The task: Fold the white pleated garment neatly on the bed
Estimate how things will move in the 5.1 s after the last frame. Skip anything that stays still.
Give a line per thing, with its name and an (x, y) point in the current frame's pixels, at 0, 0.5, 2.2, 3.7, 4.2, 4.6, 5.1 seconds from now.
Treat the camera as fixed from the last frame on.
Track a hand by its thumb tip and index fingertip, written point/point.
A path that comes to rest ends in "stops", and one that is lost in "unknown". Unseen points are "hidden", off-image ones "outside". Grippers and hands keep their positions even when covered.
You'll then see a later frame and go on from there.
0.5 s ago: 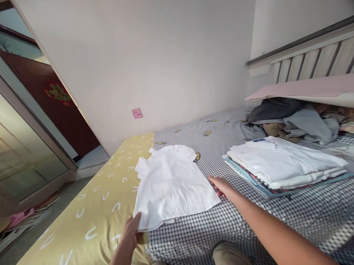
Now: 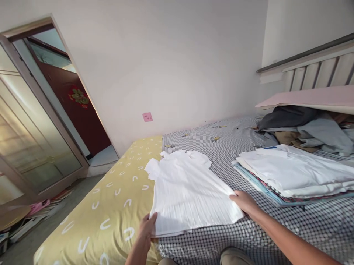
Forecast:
white pleated garment: (187, 194) (192, 205) (191, 192) (193, 200) (190, 196) (190, 195) (190, 190)
left hand: (158, 212)/(156, 218) (146, 234)/(146, 237) (190, 202)/(187, 191) (192, 205)/(193, 196) (193, 204)/(193, 194) (193, 203)/(192, 195) (191, 190)/(190, 181)
right hand: (231, 195)/(233, 202) (237, 206)/(231, 201) (223, 161)/(229, 160) (222, 198)/(213, 189) (192, 192)/(188, 186) (190, 190)/(188, 183) (192, 190)/(188, 183)

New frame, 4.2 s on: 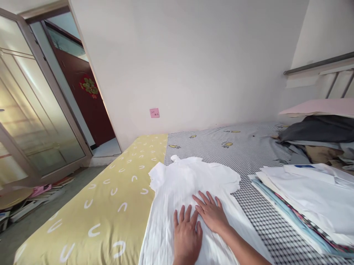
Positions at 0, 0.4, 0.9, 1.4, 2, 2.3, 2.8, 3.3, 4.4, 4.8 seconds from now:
white pleated garment: (195, 210) (195, 208) (195, 202) (196, 198) (196, 199) (195, 200) (195, 201) (203, 199) (206, 218) (211, 217)
left hand: (199, 222)/(199, 209) (198, 221)/(198, 209) (197, 203)/(197, 191) (200, 180)/(198, 174) (179, 179)/(180, 174) (144, 180)/(144, 180) (151, 182)/(149, 185) (180, 176)/(185, 176) (154, 256)/(153, 251) outside
right hand: (197, 205)/(193, 196) (196, 202)/(193, 192) (198, 203)/(194, 192) (198, 203)/(196, 192) (198, 203)/(196, 193) (198, 203)/(197, 193) (197, 202)/(196, 193) (197, 201)/(195, 191) (222, 241)/(213, 223) (222, 240)/(214, 222)

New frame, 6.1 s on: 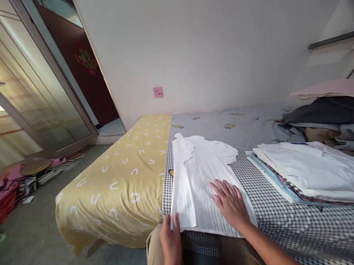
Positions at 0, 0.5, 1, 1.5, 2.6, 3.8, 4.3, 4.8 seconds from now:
white pleated garment: (207, 182) (204, 181) (204, 181) (204, 181) (205, 180) (197, 177) (199, 181) (196, 181)
left hand: (173, 215)/(175, 224) (164, 210)/(158, 196) (190, 173)/(187, 166) (191, 173)/(188, 166) (188, 174)/(187, 167) (189, 175)/(188, 166) (189, 177)/(187, 168) (192, 194)/(189, 181)
right hand: (216, 194)/(210, 184) (215, 194)/(209, 183) (213, 194)/(208, 182) (224, 210)/(213, 194) (227, 153)/(229, 155) (219, 168)/(216, 165) (231, 204)/(233, 205) (212, 257)/(207, 244)

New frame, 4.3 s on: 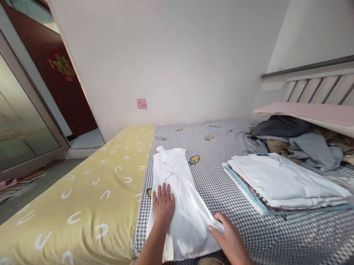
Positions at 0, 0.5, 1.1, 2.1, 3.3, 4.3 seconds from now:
left hand: (169, 196)/(168, 186) (171, 217)/(169, 202) (173, 221)/(168, 205) (171, 226)/(168, 209) (153, 246)/(151, 257) (154, 251)/(150, 264)
right hand: (210, 224)/(212, 225) outside unknown

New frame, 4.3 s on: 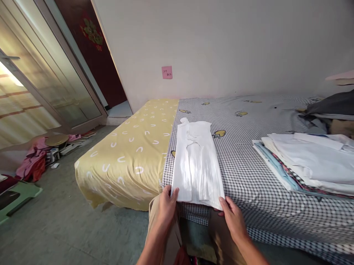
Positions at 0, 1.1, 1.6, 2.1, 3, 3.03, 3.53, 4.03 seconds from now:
left hand: (176, 189)/(173, 195) (179, 190)/(176, 196) (179, 186)/(180, 189) unknown
right hand: (220, 197)/(217, 200) (217, 197)/(216, 196) (219, 188)/(216, 191) (217, 193)/(216, 193) (224, 190)/(220, 198) (224, 190)/(220, 198) (227, 192)/(221, 191) (220, 199)/(220, 182)

